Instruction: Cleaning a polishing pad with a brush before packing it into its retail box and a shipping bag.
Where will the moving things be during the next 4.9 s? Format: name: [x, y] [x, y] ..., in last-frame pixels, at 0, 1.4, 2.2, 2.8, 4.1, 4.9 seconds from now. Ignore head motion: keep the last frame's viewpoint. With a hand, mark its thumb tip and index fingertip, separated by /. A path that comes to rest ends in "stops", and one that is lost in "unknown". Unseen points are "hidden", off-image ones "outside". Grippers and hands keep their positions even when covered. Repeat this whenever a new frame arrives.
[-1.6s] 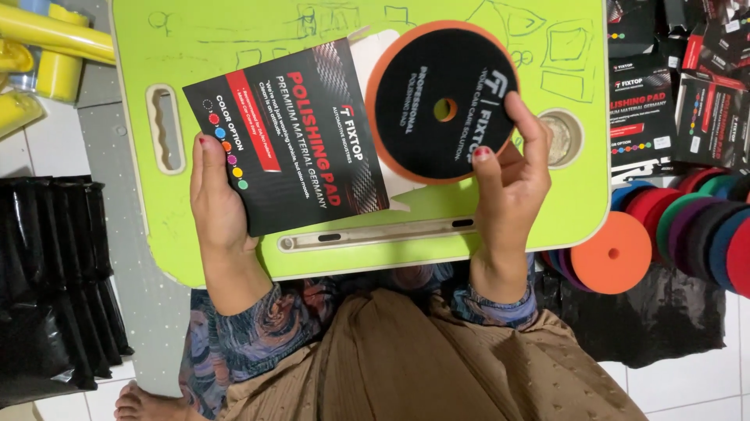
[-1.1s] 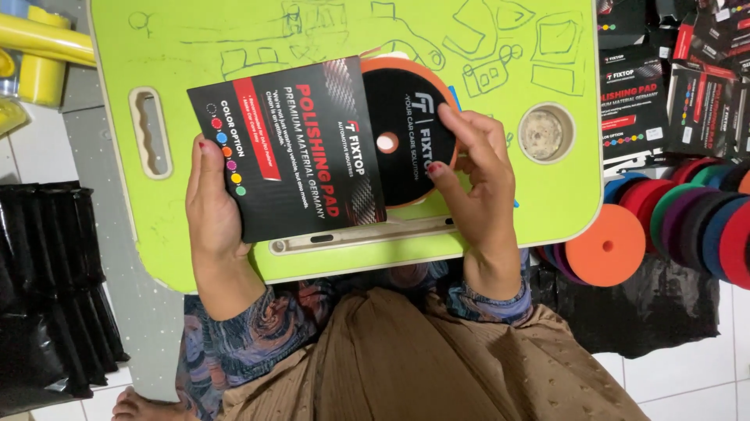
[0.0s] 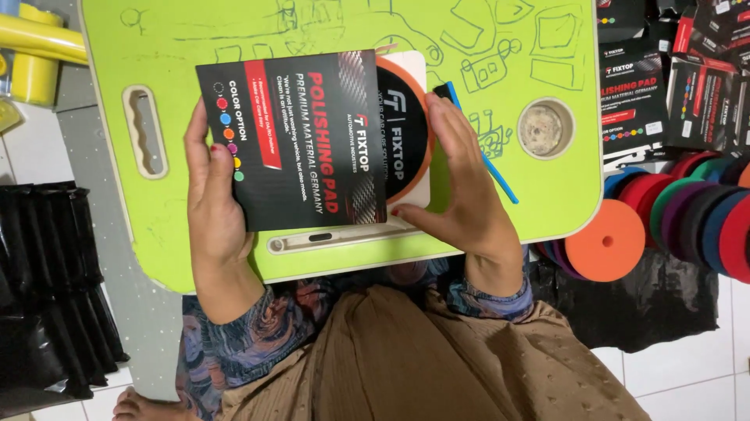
black FIXTOP polishing pad box: [295, 140] [316, 161] [314, 172] [327, 166] stops
orange polishing pad with black backing: [401, 133] [413, 160] [413, 172] [425, 166] [418, 163] [412, 171]
left hand: [216, 147]/[206, 105] [248, 147]/[253, 119] [245, 145]/[254, 122] [255, 145]/[247, 108] [255, 146]/[268, 123] [257, 148]/[266, 121]
right hand: [391, 208]/[435, 108] [379, 218]/[415, 114] [394, 231]/[426, 126] [396, 223]/[443, 118] [393, 216]/[427, 118] [395, 201]/[411, 148]

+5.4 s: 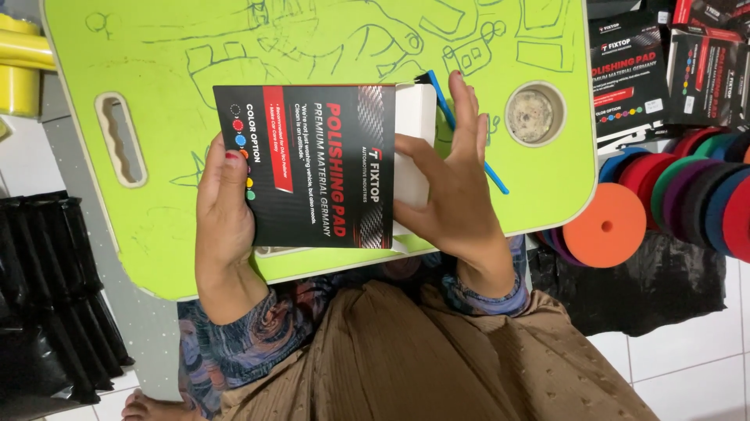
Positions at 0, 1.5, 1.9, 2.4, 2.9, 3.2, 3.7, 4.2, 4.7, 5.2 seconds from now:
black FIXTOP polishing pad box: [309, 166] [339, 236] [333, 246] [336, 227] [330, 195] [331, 193] [340, 199] [349, 179] [350, 194] [341, 216]
orange polishing pad with black backing: hidden [347, 230] [364, 235] [391, 244] [344, 206] [330, 212] [313, 218] [313, 211] [298, 232] [295, 241]
left hand: [231, 155]/[245, 128] [299, 271]/[256, 212] [294, 274]/[251, 223] [278, 280]/[251, 207] [331, 254]/[251, 196] [322, 236]/[260, 193] [325, 236]/[274, 194] [336, 222]/[281, 166] [335, 235]/[275, 171] [336, 239]/[274, 205]
right hand: [376, 190]/[385, 150] [352, 261]/[334, 238] [292, 312]/[275, 256] [274, 307]/[286, 269] [291, 310]/[295, 273] [318, 270]/[323, 257] [344, 197]/[343, 192] [364, 181]/[349, 198] [362, 200]/[376, 209] [366, 221]/[304, 222]

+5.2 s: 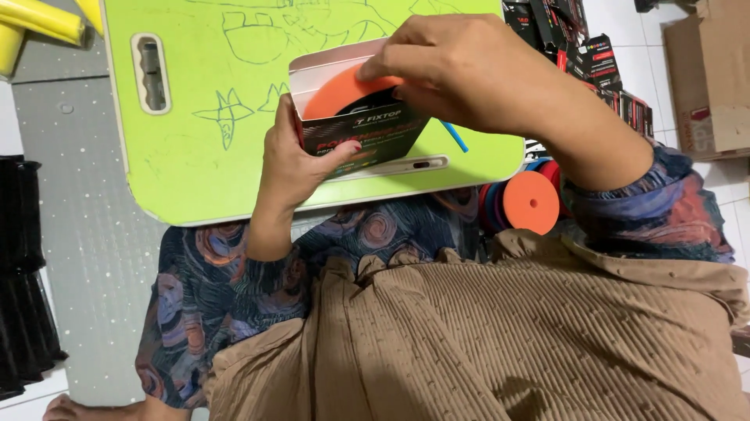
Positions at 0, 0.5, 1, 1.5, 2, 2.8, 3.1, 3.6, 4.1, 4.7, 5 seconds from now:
black FIXTOP polishing pad box: [363, 123] [370, 129] [367, 130] [372, 130] [373, 130] [376, 128] [376, 129] [377, 135] [376, 133] stops
orange polishing pad with black backing: [355, 95] [359, 95] [359, 98] [358, 101] [363, 101] [364, 102] [365, 102] [368, 106] [365, 106] [358, 110] [356, 116]
left hand: [358, 143]/[310, 111] [360, 151]/[313, 116] [359, 151]/[309, 120] [362, 151]/[313, 118] stops
right hand: [408, 78]/[369, 72] [412, 77]/[369, 69] [404, 89]/[365, 71] [418, 95]/[372, 74] [418, 98]/[380, 76] [422, 95]/[378, 80] [433, 87]/[382, 76] [437, 101]/[381, 80] [445, 101]/[378, 82] [446, 106]/[376, 94] [420, 118]/[374, 109]

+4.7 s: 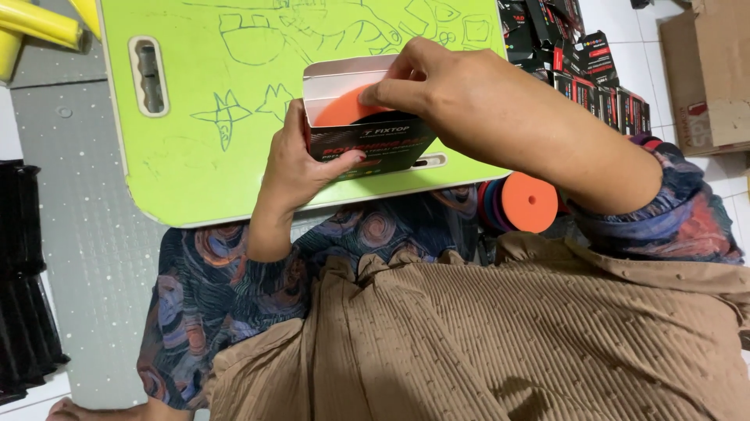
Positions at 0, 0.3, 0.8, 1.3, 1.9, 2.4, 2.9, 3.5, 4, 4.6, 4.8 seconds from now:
black FIXTOP polishing pad box: [373, 129] [370, 130] [371, 133] [371, 135] [371, 134] [371, 133] [376, 136] [376, 136] [371, 135] [354, 113] [349, 104]
orange polishing pad with black backing: [354, 110] [353, 116] [355, 119] [362, 120] [361, 122] [359, 124] [360, 124] [361, 125] [358, 125] [347, 109] [343, 89]
left hand: [363, 155]/[317, 119] [362, 155]/[320, 115] [362, 156]/[323, 117] [365, 158]/[322, 116] [365, 159]/[324, 117] [368, 164]/[321, 122] [370, 167]/[325, 120] [370, 168]/[326, 120] [367, 165]/[323, 117] [345, 149]/[284, 93] [341, 156]/[248, 98]
right hand: [442, 105]/[372, 94] [416, 117]/[370, 109] [418, 125]/[381, 110] [423, 113]/[400, 107] [414, 114]/[393, 116] [389, 115]/[411, 116] [390, 109]/[379, 113] [400, 116]/[392, 117] [402, 117]/[385, 120] [431, 80]/[416, 62] [462, 43]/[470, 12]

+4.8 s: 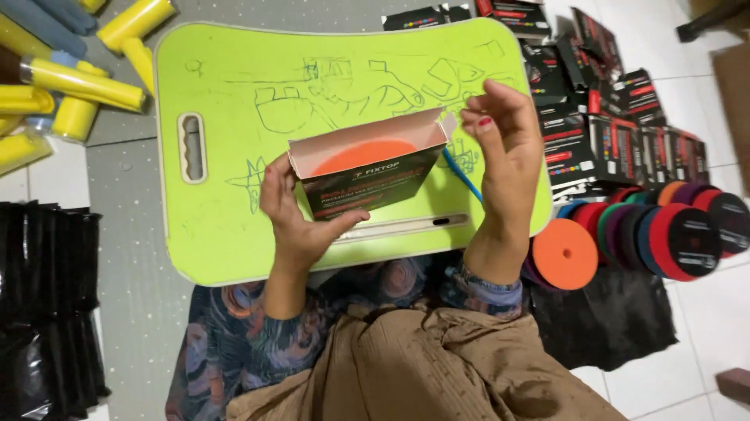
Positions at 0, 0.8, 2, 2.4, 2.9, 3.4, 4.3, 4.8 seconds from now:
black FIXTOP polishing pad box: [369, 170] [384, 181] stops
left hand: [362, 216]/[273, 171] [310, 197]/[311, 179] [308, 203]/[333, 167] [316, 194]/[325, 170] [294, 195]/[334, 181] [295, 192]/[329, 185] [323, 206]/[329, 185] [349, 199]/[323, 182]
right hand: [478, 119]/[486, 88] [459, 167]/[440, 160] [475, 175]/[454, 161] [465, 171]/[460, 154] [467, 170]/[465, 163] [489, 163]/[460, 168] [481, 172]/[458, 174] [466, 170]/[454, 168]

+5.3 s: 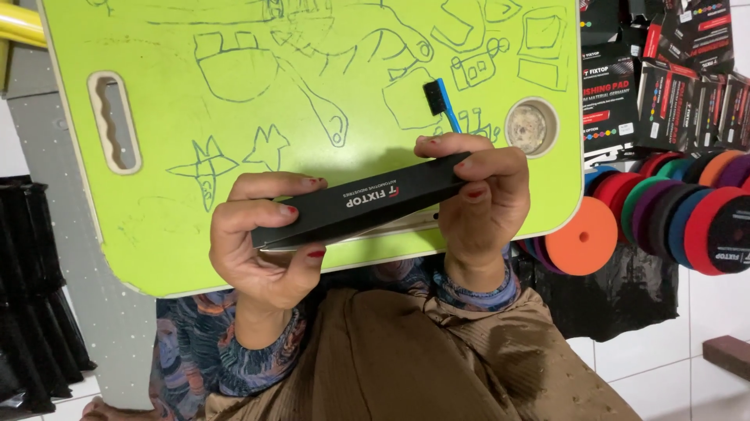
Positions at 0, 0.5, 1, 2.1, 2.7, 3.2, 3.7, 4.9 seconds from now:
black FIXTOP polishing pad box: [366, 200] [363, 205] [376, 203] [375, 225] [312, 165] [311, 149] [302, 151] [302, 151]
left hand: [324, 247]/[285, 218] [316, 246]/[283, 220] [309, 245]/[286, 222] [328, 258]/[321, 238] [363, 182]/[334, 130] [390, 188]/[355, 141] [550, 329]/[577, 307] [599, 315]/[593, 301]
right hand: [485, 188]/[468, 175] [484, 212]/[458, 192] [441, 196]/[457, 202] [432, 225]/[437, 218] [372, 168]/[378, 127] [364, 184]/[377, 150] [587, 324]/[598, 300] [588, 312]/[589, 304]

